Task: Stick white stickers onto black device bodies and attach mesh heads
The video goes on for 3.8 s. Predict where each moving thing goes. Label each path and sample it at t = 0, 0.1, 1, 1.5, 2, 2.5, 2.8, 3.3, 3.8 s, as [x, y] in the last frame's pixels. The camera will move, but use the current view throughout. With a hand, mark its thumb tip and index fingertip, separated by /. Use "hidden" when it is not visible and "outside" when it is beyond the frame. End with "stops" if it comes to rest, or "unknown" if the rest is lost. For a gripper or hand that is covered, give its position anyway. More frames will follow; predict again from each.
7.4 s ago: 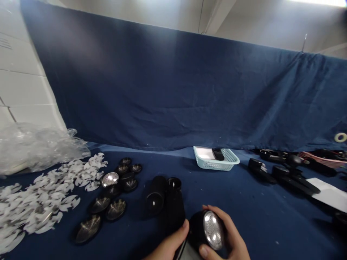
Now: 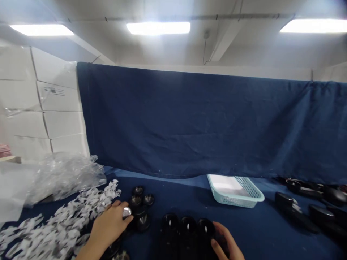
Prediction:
oval silver mesh head: [126, 212] [127, 211] [148, 254] [147, 254] [147, 254] [147, 254] hidden hidden hidden
small white sticker: hidden hidden hidden [110, 219] [145, 213] [165, 202] [165, 209] [167, 212] [167, 212]
left hand: [130, 214]/[129, 208] [130, 214]/[128, 209] outside/[151, 250] [110, 220]/[108, 220] [143, 212]/[141, 215] [166, 205]/[165, 190] [165, 214]/[169, 200] [163, 215]/[167, 201] [163, 217]/[168, 207]

